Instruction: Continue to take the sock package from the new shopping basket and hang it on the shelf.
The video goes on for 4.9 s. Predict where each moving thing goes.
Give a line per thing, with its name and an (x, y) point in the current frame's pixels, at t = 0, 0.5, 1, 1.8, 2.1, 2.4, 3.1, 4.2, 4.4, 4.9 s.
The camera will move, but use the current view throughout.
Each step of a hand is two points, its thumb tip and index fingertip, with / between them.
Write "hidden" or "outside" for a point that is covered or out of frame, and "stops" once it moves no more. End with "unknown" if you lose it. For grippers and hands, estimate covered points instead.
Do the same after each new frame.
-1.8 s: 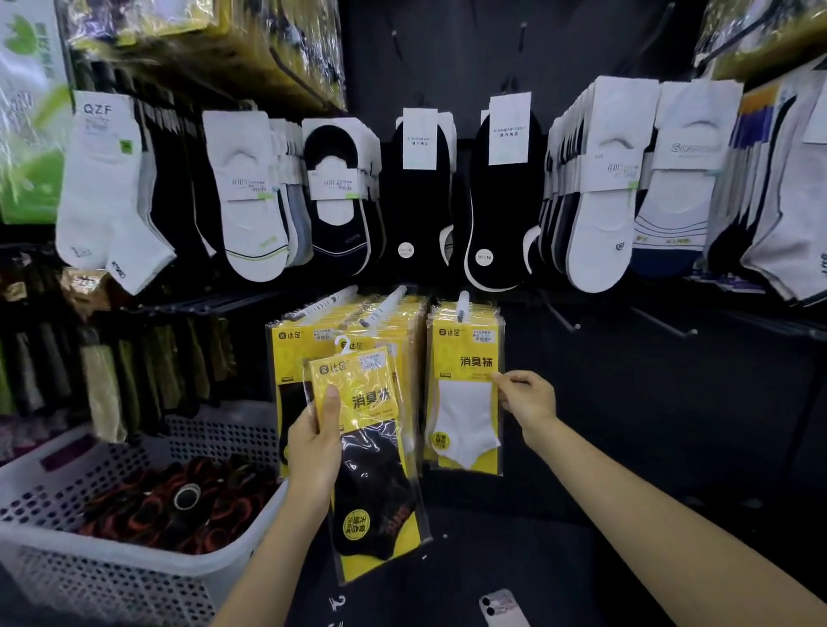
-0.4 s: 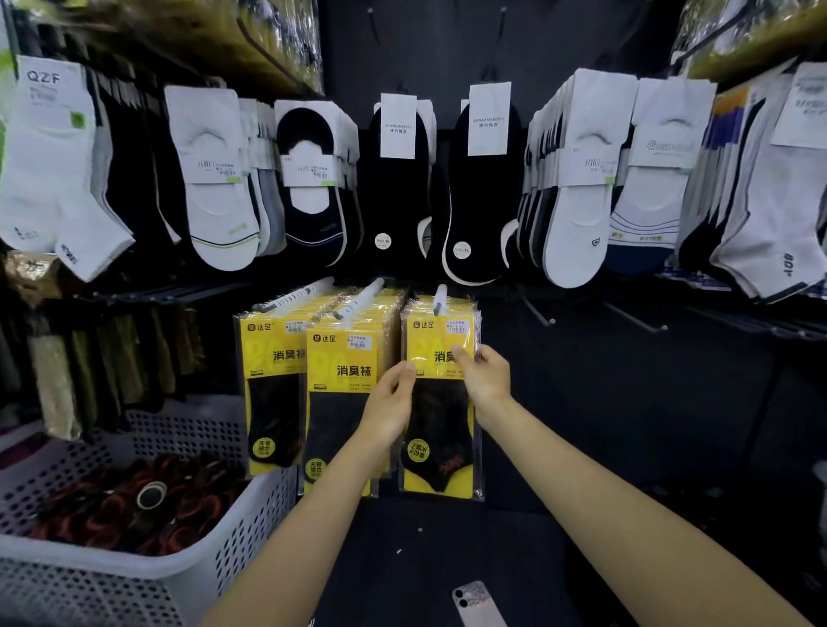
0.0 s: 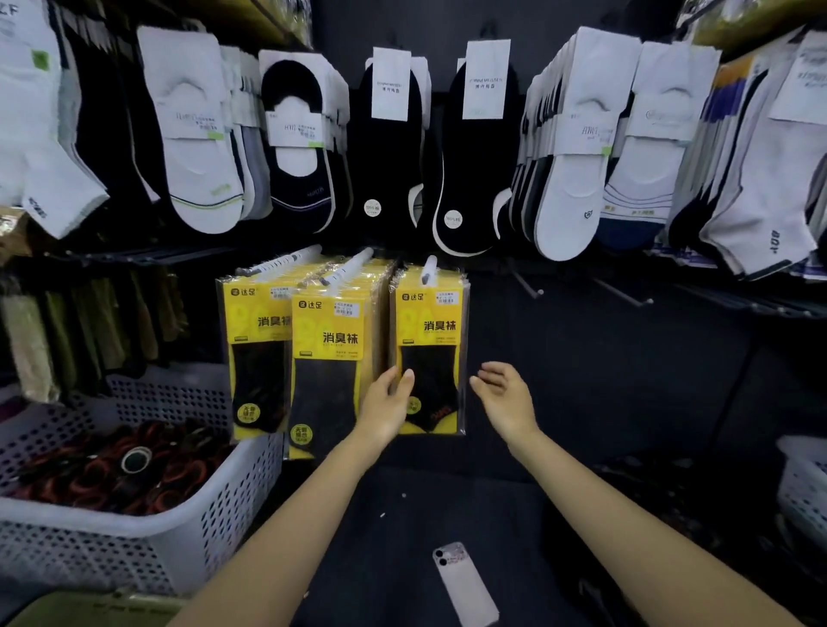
yellow pack of black socks with yellow logo: hidden outside outside outside (450, 572) (368, 485) (321, 416) (440, 408) (439, 392) (424, 368)
yellow pack of white socks with green logo: hidden hidden hidden hidden (508, 564) (461, 496) (424, 378) hidden hidden hidden
left hand: (411, 368)/(399, 362) outside outside (452, 615)/(469, 604) (417, 530)/(431, 513) (344, 447)/(357, 427) (291, 376)/(307, 364) (417, 369)/(408, 338) (418, 357)/(402, 327) (411, 366)/(383, 339)
right hand: (473, 377)/(479, 365) outside outside (523, 587)/(505, 603) (491, 506)/(477, 512) (488, 432)/(475, 437) (449, 322)/(439, 334) (467, 347)/(457, 342) (459, 329)/(452, 332) (448, 355)/(451, 361)

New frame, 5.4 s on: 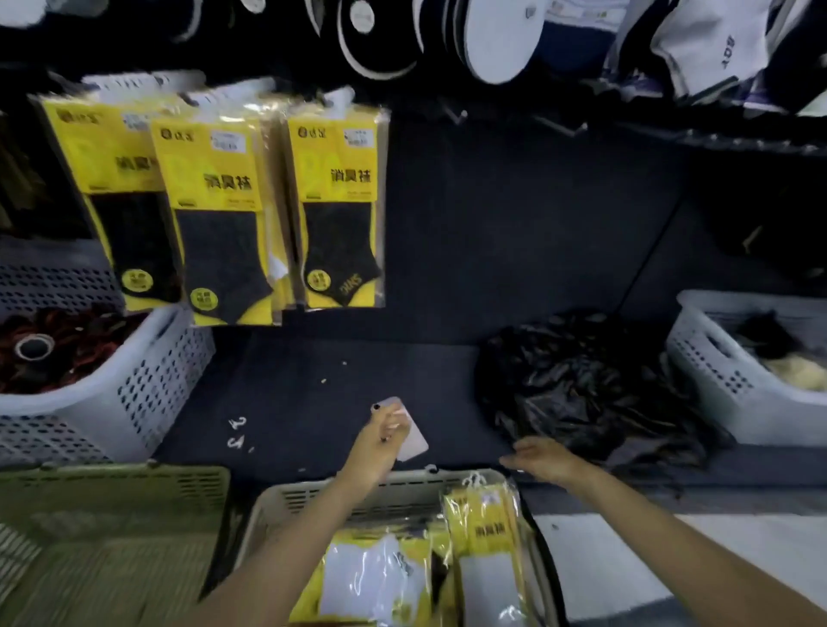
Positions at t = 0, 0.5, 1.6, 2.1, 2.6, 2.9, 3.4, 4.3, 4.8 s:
yellow pack of plain white socks: (487, 556) (504, 587) (456, 466) (429, 444) (380, 389) (340, 361) (349, 333) (331, 216) (338, 205)
yellow pack of white socks with green logo: hidden hidden hidden hidden (323, 412) (292, 375) (265, 348) (202, 302) (229, 296)
left hand: (406, 423)/(401, 406) (433, 538)/(421, 516) (434, 468)/(423, 441) (416, 435)/(415, 428) (310, 332)/(333, 342) (267, 307)/(297, 308) (201, 284)/(250, 311) (102, 241)/(108, 301) (142, 234)/(160, 294)
right hand: (497, 461)/(515, 463) (482, 529)/(497, 488) (448, 446)/(450, 414) (438, 410)/(450, 389) (392, 329)/(393, 330) (365, 312)/(375, 301) (377, 276)/(379, 265) (355, 167)/(361, 162) (386, 197)/(395, 201)

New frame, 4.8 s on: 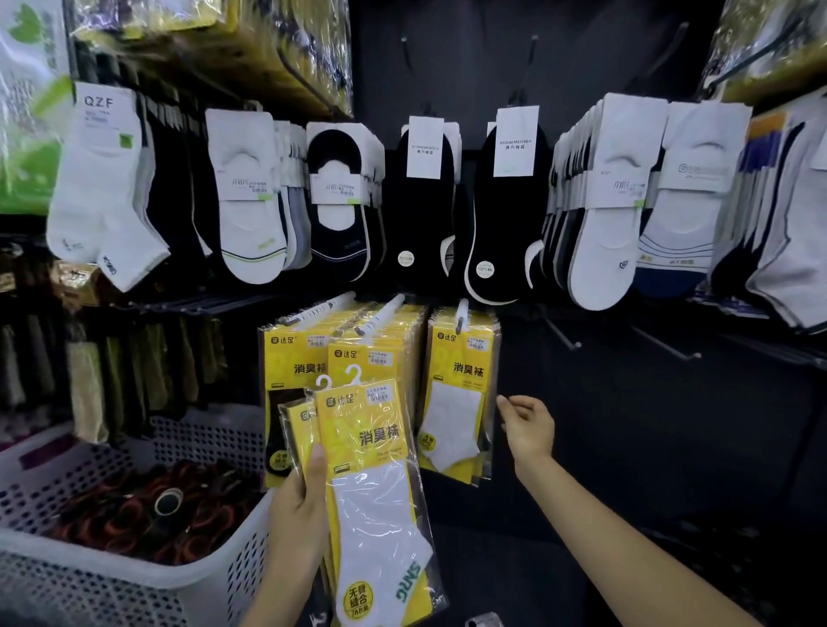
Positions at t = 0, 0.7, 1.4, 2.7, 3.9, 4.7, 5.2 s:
yellow pack of plain white socks: (455, 401) (462, 403) (481, 421) (435, 588) (421, 567) (465, 402) (453, 377)
yellow pack of white socks with green logo: (375, 504) (413, 493) (392, 464) (407, 454) (386, 402) (353, 456) (410, 481)
left hand: (321, 445)/(322, 497) (364, 427)/(378, 467) (342, 410)/(336, 456) (423, 486)/(406, 466) (379, 442)/(379, 433) (319, 389)/(326, 417) (395, 413)/(392, 413)
right hand: (499, 397)/(507, 400) (483, 362)/(502, 350) (494, 345)/(489, 346) (447, 434)/(448, 444) (443, 455)/(441, 442) (482, 358)/(495, 367) (437, 395)/(439, 397)

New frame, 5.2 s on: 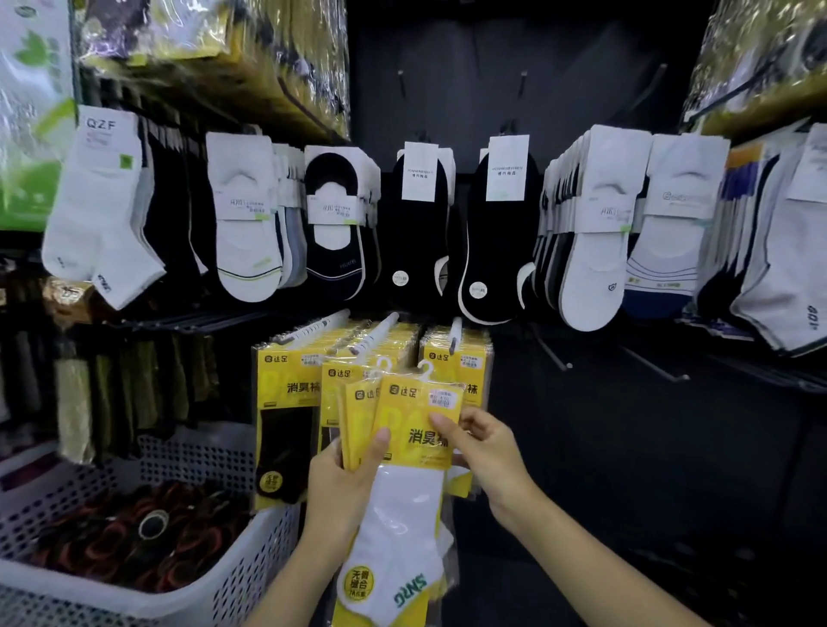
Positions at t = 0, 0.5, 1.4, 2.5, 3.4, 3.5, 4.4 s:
yellow pack of white socks with green logo: (403, 504) (473, 480) (452, 414) hidden hidden hidden hidden
yellow pack of white socks with green logo: (360, 420) (361, 501) (378, 518) (450, 429) (455, 381) (455, 381) hidden
yellow pack of black socks with yellow logo: hidden hidden hidden (364, 509) (408, 536) (417, 517) (452, 430)
left hand: (388, 435)/(385, 434) (338, 429)/(310, 475) (376, 438)/(374, 455) (351, 429)/(353, 460) (415, 446)/(429, 457) (417, 430)/(429, 437) (438, 454)/(410, 425)
right hand: (431, 416)/(433, 417) (499, 398)/(492, 391) (441, 424)/(433, 431) (490, 391)/(498, 395) (443, 404)/(440, 416) (446, 404)/(441, 399) (497, 438)/(505, 430)

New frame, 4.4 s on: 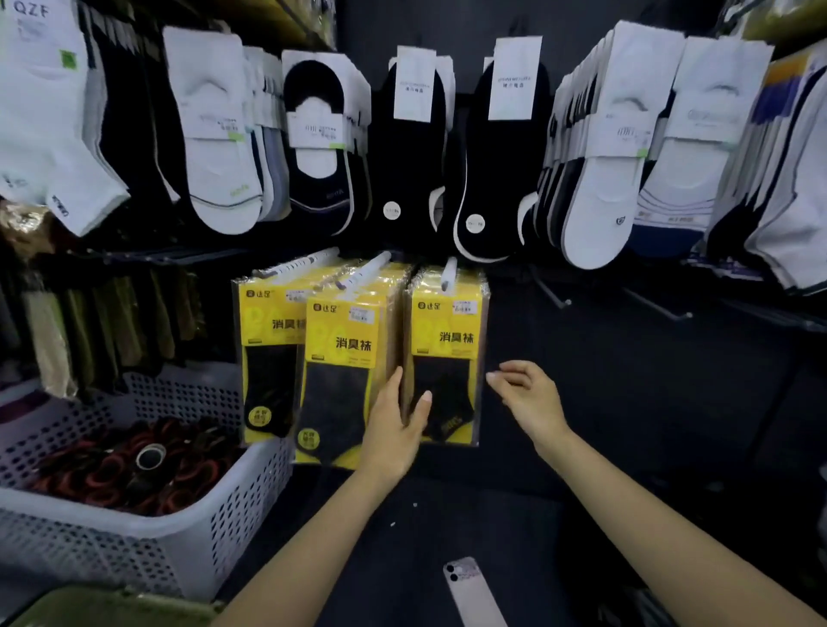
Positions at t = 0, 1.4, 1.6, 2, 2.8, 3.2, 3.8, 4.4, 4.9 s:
yellow pack of black socks with yellow logo: (443, 368) (438, 386) (438, 386) (438, 386) (438, 386) hidden hidden hidden hidden
yellow pack of plain white socks: hidden outside outside outside (346, 462) (331, 430) (372, 439) (336, 433) (344, 428)
yellow pack of plain black socks: hidden outside outside outside (489, 446) (444, 392) (450, 350) hidden hidden
yellow pack of grey socks: hidden hidden hidden hidden hidden hidden (420, 398) (461, 403) (441, 380)
left hand: (428, 390)/(400, 362) outside outside outside (345, 427)/(343, 413) (317, 377)/(311, 359) (362, 393)/(360, 376) (325, 377)/(324, 366) (333, 373)/(331, 363)
right hand: (488, 376)/(496, 369) outside outside outside/(600, 592) (505, 376)/(502, 368) (459, 319)/(454, 320) (440, 360)/(425, 365) (501, 339)/(498, 333) (480, 339)/(481, 342)

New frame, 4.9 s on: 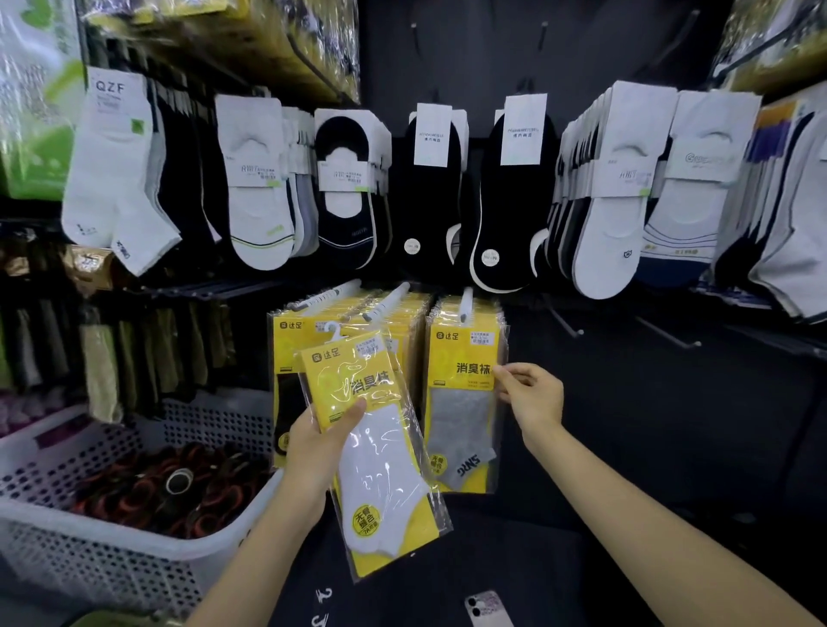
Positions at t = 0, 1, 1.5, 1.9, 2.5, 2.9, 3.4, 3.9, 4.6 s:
yellow pack of plain white socks: (372, 452) (481, 429) (460, 404) (451, 372) stops
yellow pack of white socks with green logo and black hook: outside outside outside outside outside outside outside outside (593, 495)
bunch of yellow sock packs with black pair in front: hidden hidden hidden outside outside outside (501, 624) (505, 609) (478, 514)
left hand: (362, 400)/(359, 391) (445, 403)/(437, 378) (435, 432)/(417, 410) outside outside outside outside outside (443, 423)/(456, 433)
right hand: (497, 368)/(499, 370) (501, 376)/(496, 375) (493, 411)/(497, 414) outside outside outside outside outside (610, 416)/(605, 405)

